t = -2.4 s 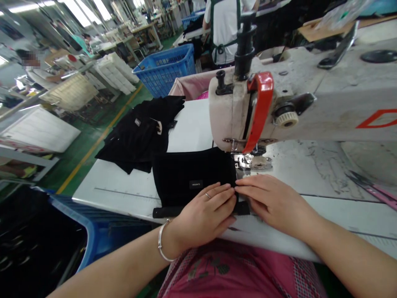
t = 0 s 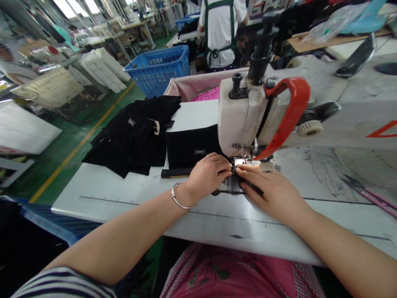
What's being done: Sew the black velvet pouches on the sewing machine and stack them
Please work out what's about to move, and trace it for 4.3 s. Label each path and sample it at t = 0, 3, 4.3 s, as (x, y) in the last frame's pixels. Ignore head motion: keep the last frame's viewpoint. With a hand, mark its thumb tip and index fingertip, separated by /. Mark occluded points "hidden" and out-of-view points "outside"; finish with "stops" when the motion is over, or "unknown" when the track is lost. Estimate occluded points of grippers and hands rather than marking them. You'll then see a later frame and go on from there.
black velvet pouch with zipper strip: (129, 139) (129, 139) (160, 221)
left hand: (233, 172)/(233, 172) (112, 182)/(114, 176) (189, 239)/(186, 202)
right hand: (245, 185)/(237, 171) (240, 207)/(234, 194) (205, 233)/(199, 213)

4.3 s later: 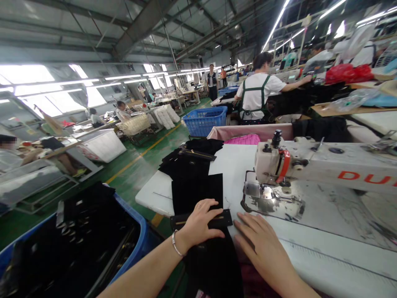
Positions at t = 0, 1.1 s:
black velvet pouch with zipper strip: (202, 223) (235, 260)
left hand: (226, 241)/(225, 212) (236, 250)/(229, 233)
right hand: (239, 238)/(235, 223) (265, 245)/(257, 240)

